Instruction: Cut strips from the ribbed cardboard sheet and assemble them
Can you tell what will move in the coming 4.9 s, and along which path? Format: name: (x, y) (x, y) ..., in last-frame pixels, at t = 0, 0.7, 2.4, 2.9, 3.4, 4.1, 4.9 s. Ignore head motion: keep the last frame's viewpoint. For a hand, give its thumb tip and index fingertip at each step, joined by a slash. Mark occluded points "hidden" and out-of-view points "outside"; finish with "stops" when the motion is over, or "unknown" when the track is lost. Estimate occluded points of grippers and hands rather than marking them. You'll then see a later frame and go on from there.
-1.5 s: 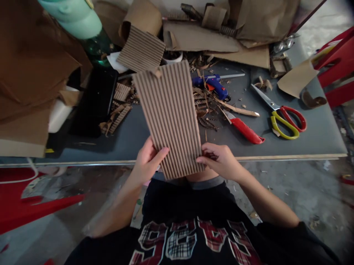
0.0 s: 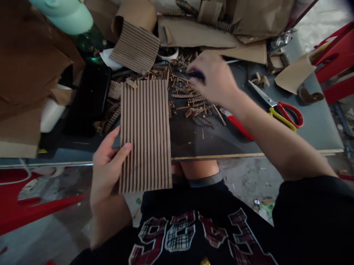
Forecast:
large ribbed cardboard sheet: (145, 135) (178, 122) (152, 51) (161, 39) stops
blue hot glue gun: (196, 74) (213, 71) stops
narrow ribbed cardboard strip: (184, 96) (187, 92) (189, 116) (202, 154) stops
small cardboard piece: hidden hidden hidden hidden hidden (185, 80) (191, 96)
left hand: (134, 142)/(123, 125) (165, 126)/(161, 111) outside (179, 80)/(183, 73) (186, 96)/(188, 95) (175, 83)/(181, 78) (183, 100)/(184, 90)
right hand: (193, 81)/(189, 76) (201, 118)/(193, 115) (206, 127)/(198, 130) (208, 126)/(200, 128) (211, 119)/(204, 120) (190, 86)/(188, 93) (191, 94)/(191, 98)

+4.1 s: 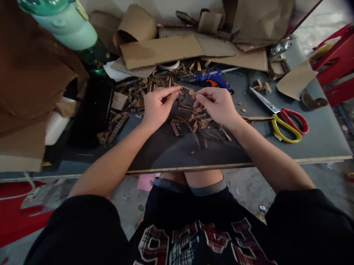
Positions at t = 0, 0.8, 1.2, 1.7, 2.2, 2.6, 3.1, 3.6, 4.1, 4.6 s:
square cardboard strip assembly: (160, 82) (160, 82) (167, 94) (186, 120) stops
small cardboard piece: (188, 91) (193, 106) (200, 96) (194, 98) (192, 104) (191, 106) (192, 106) (194, 106) (194, 108) (194, 109)
left hand: (177, 94)/(183, 88) (186, 109)/(187, 100) (170, 105)/(166, 93) (192, 103)/(189, 95) (191, 104)/(193, 104) (195, 101)/(188, 101) (193, 103)/(188, 103) (192, 107)/(191, 103) (188, 114)/(193, 108) (188, 115)/(195, 110)
right hand: (192, 96)/(191, 102) (194, 105)/(194, 108) (202, 97)/(199, 100) (196, 101)/(191, 100) (192, 113)/(189, 111) (196, 110)/(191, 110) (196, 108)/(193, 111) (196, 106)/(193, 107) (192, 111)/(192, 113) (191, 112)/(193, 116)

